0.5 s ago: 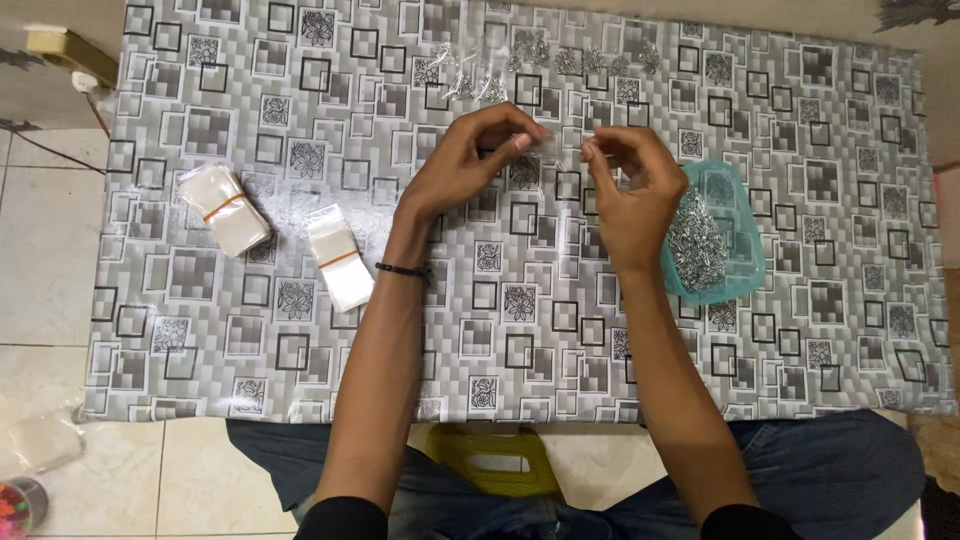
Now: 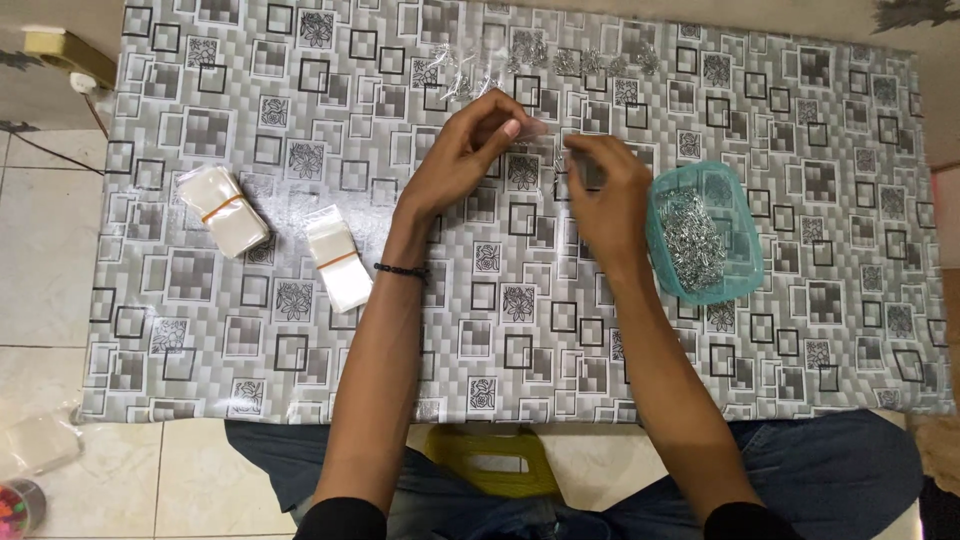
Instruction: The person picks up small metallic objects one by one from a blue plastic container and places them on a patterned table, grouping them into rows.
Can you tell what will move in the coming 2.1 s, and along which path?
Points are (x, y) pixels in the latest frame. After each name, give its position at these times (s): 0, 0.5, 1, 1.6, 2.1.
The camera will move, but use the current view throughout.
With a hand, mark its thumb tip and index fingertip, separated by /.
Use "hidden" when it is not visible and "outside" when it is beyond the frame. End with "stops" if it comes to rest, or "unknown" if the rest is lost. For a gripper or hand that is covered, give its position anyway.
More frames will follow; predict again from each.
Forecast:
right hand: (563, 163)/(563, 142) (553, 207)/(534, 167) (521, 212)/(533, 170) (521, 202)/(515, 185) (530, 205)/(525, 199)

